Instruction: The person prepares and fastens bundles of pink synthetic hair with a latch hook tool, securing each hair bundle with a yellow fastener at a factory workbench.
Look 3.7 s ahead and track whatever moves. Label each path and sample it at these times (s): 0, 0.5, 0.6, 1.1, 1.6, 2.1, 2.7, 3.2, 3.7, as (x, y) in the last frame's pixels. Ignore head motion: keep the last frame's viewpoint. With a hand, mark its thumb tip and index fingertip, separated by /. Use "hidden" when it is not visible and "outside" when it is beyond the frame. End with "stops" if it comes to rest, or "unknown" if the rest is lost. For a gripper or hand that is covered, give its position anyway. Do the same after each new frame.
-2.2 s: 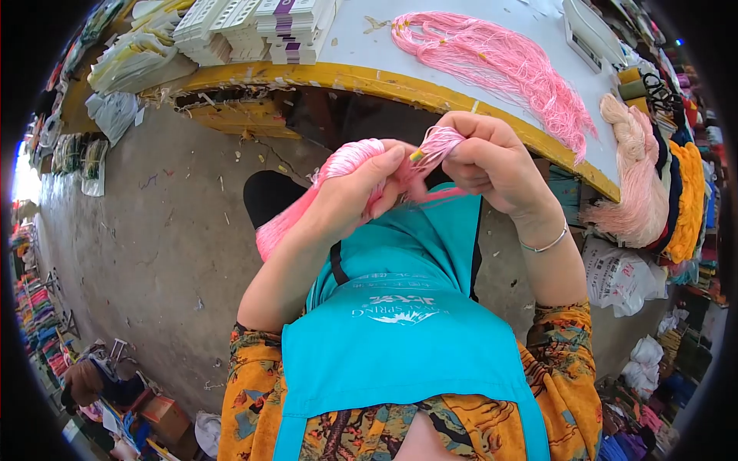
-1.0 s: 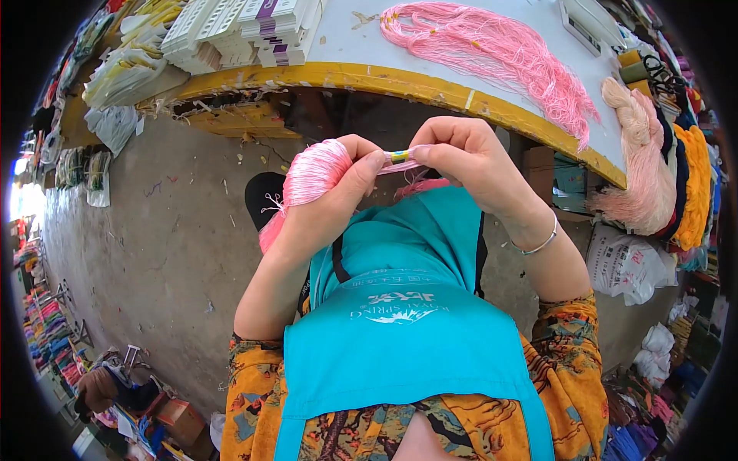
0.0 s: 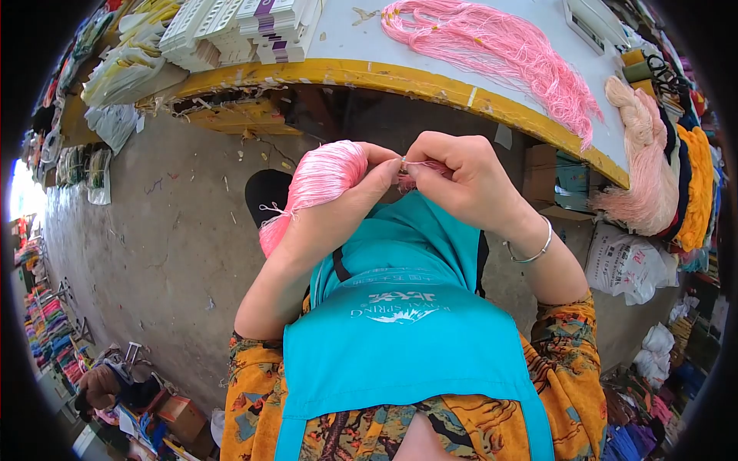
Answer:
large pink thread bundle: (325, 175) (336, 173) (336, 171) (337, 168) (339, 167) (346, 158) (292, 137) (270, 125) (269, 119)
thin pink thread skein: (417, 168) (410, 183) (412, 180) (407, 179) (403, 184) (406, 187) (425, 156) (428, 157) (449, 155)
small yellow tape fastener: (402, 160) hidden hidden hidden (401, 183) (398, 186) (328, 105) (284, 91) hidden
left hand: (396, 165)/(400, 161) (407, 182)/(410, 183) (409, 178)/(412, 182) (406, 172)/(405, 175) (390, 186)/(388, 187) (386, 184)/(388, 191) (325, 107)/(329, 112) (286, 98)/(286, 97) (287, 99)/(308, 95)
right hand: (417, 172)/(418, 170) (421, 174)/(428, 181) (422, 169)/(425, 177) (416, 176)/(426, 178) (416, 182)/(420, 183) (425, 195)/(428, 191) (458, 152)/(459, 161) (458, 152)/(460, 161) (479, 126)/(480, 113)

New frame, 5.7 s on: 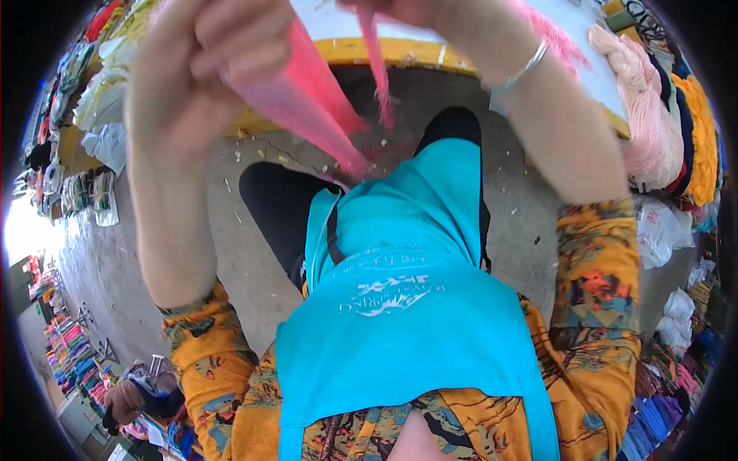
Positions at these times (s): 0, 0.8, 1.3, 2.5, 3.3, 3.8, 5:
large pink thread bundle: (288, 86) (228, 104) (219, 107) (196, 156) (213, 141) (222, 128) (248, 113)
thin pink thread skein: hidden outside (458, 0) hidden (272, 88) (293, 77) (317, 80)
small yellow tape fastener: outside outside hidden hidden (296, 72) (307, 73) (330, 85)
left hand: outside (198, 129)/(212, 146) (183, 148)/(208, 130) (246, 118)/(310, 104) (268, 99)/(255, 52) (276, 98)/(277, 53) (296, 105)/(312, 85)

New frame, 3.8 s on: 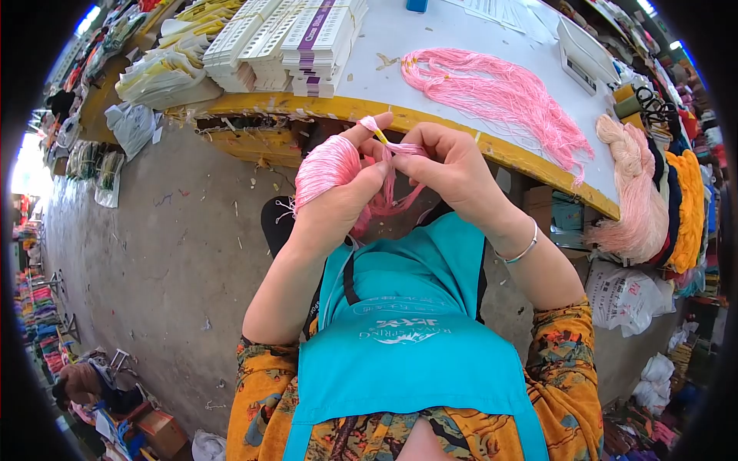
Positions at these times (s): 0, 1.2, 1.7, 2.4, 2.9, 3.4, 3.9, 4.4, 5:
large pink thread bundle: (326, 168) (344, 161) (359, 167) (368, 180) (385, 183) (364, 167) (360, 175) (343, 172) (355, 175)
thin pink thread skein: (400, 149) (412, 155) (416, 164) (430, 159) (421, 146) (426, 154) (428, 166) (406, 169) (433, 171)
small yellow tape fastener: (381, 136) (394, 152) hidden hidden hidden (416, 162) (416, 166) (411, 161) (409, 168)
left hand: (388, 163)/(389, 122) (389, 169)/(403, 156) (401, 170)/(410, 180) (398, 168)/(415, 173) (410, 186)/(425, 179) (398, 163)/(415, 160) (402, 167)/(410, 166) (391, 166)/(394, 157) (404, 167)/(406, 167)
right hand: (401, 160)/(402, 159) (417, 158)/(418, 164) (420, 148)/(422, 168) (435, 121)/(432, 152) (412, 166)/(421, 151) (434, 154)/(428, 156) (433, 154)/(432, 168) (426, 158)/(420, 164) (422, 168)/(422, 171)

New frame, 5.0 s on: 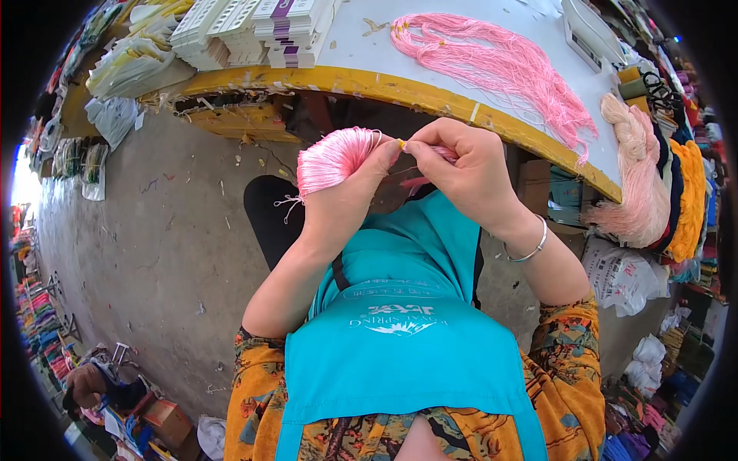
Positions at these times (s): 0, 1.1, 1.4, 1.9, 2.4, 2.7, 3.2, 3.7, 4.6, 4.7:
large pink thread bundle: (336, 158) (342, 159) (340, 155) (328, 152) (283, 135) (270, 131) (267, 127) (380, 139) (382, 149) (381, 149)
thin pink thread skein: (429, 152) (400, 140) (394, 136) (401, 129) (416, 130) (419, 128) (439, 120) (435, 143) (450, 165) (446, 160)
small yellow tape fastener: (400, 143) (393, 143) (387, 138) (373, 131) (311, 108) hidden hidden hidden hidden hidden
left hand: (394, 147)/(396, 147) (386, 137)/(396, 141) (380, 136)/(387, 145) (366, 131)/(373, 138) (310, 111)/(314, 116) (290, 102)/(295, 112) (285, 101)/(286, 107) (415, 140)/(435, 141) (425, 156)/(426, 179) (423, 154)/(426, 178)
right hand: (415, 149)/(415, 152) (404, 150)/(406, 146) (406, 139)/(403, 145) (422, 112)/(422, 123) (442, 115)/(445, 128) (449, 114)/(454, 128) (467, 110)/(468, 120) (456, 123)/(451, 136) (456, 174)/(449, 172) (452, 168)/(443, 166)

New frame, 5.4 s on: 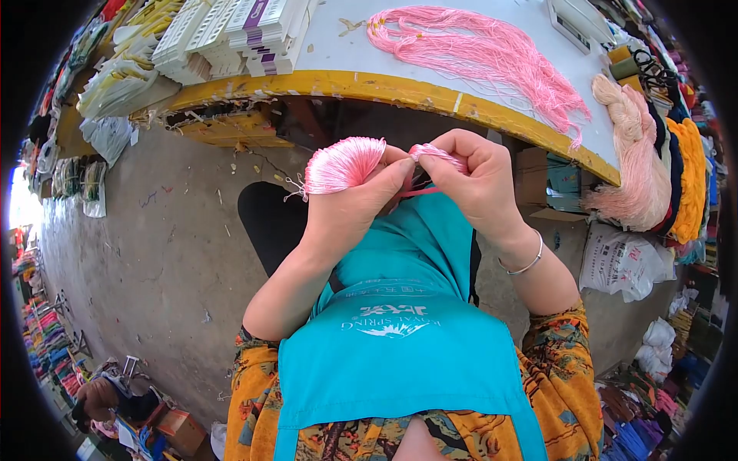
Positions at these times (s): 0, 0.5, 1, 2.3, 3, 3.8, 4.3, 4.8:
large pink thread bundle: (343, 165) (342, 164) (344, 160) (335, 156) (371, 172) (336, 146) stops
thin pink thread skein: (431, 154) (425, 167) (419, 162) (417, 143) (411, 104) (414, 128) (416, 141) (414, 142)
left hand: (408, 161)/(413, 164) (400, 174)/(405, 173) (394, 168)/(393, 176) (389, 157)/(392, 154) (425, 175)/(426, 170) (389, 138)/(395, 140) (395, 148)/(397, 156) (392, 148)/(394, 160)
right hand: (426, 159)/(424, 162) (418, 170)/(421, 172) (409, 167)/(410, 172) (427, 145)/(419, 149) (421, 100)/(414, 105) (426, 128)/(418, 132) (414, 147)/(408, 150) (413, 149)/(406, 151)

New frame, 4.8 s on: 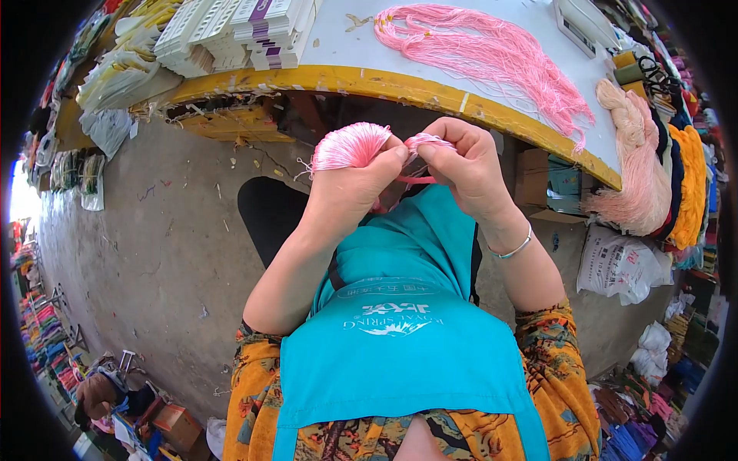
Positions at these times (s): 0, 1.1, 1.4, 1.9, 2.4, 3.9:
large pink thread bundle: (349, 146) (348, 151) (349, 150) (342, 151) (335, 152) (347, 143)
thin pink thread skein: (424, 142) (425, 150) (422, 145) (418, 141) (433, 123) (415, 150)
left hand: (401, 147)/(404, 160) (400, 156)/(400, 167) (400, 154)/(401, 166) (393, 152)/(394, 163) (385, 149)/(388, 161) (386, 135)/(406, 118)
right hand: (423, 149)/(415, 151) (418, 157)/(414, 159) (423, 149)/(416, 155) (427, 142)/(423, 148) (453, 122)/(449, 124) (440, 135)/(436, 135)

